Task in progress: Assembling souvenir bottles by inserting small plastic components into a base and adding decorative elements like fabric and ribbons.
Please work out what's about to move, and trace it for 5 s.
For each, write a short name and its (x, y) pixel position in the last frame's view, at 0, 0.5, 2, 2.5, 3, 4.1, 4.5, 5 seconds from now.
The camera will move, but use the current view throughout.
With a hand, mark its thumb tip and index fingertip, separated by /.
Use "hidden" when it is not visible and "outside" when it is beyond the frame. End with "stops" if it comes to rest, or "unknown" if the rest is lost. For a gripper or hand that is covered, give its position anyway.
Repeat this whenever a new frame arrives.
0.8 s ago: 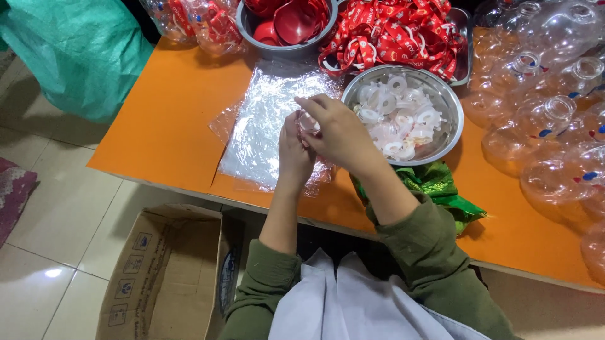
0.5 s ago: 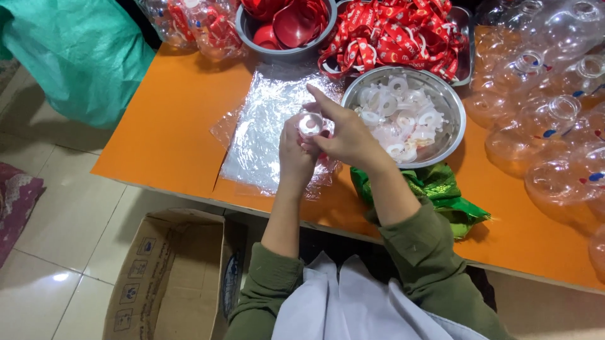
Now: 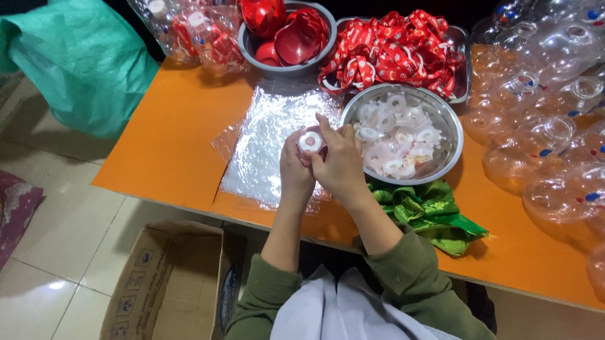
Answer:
clear bottle with red cape and white cap: (310, 147) (307, 152) (305, 152) (310, 160) (317, 158) stops
red lanyard with white ring: hidden hidden hidden hidden hidden (402, 76) (397, 77) (415, 76)
left hand: (323, 151)/(303, 134) (314, 148)/(302, 138) (265, 132)/(299, 122) (279, 141)/(308, 127) (279, 178)/(287, 169) (405, 106)/(399, 90) (398, 105)/(390, 88) (411, 95)/(398, 72)
right hand: (308, 155)/(317, 116) (330, 155)/(336, 129) (306, 188)/(323, 144) (301, 191)/(323, 148) (341, 191)/(347, 158) (411, 97)/(405, 80) (403, 95)/(404, 80) (439, 80)/(433, 66)

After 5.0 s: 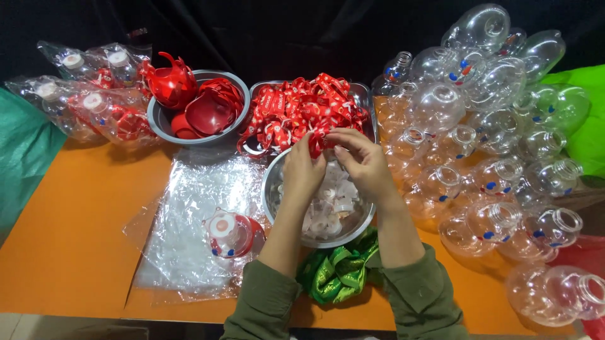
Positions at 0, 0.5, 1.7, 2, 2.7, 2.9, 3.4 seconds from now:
red lanyard with white ring: (319, 143) (316, 210) (324, 244) (320, 243) (322, 249) (302, 243) (318, 249)
left hand: (324, 155)/(309, 135) (314, 219)/(298, 191) (321, 265)/(324, 257) (297, 258)/(305, 253) (282, 250)/(280, 239) (262, 250)/(255, 239) (320, 271)/(298, 261)
right hand: (335, 150)/(327, 138) (375, 198)/(364, 194) (339, 245)/(340, 242) (340, 265)/(344, 229) (420, 267)/(399, 235) (344, 241)/(343, 237) (329, 252)/(321, 243)

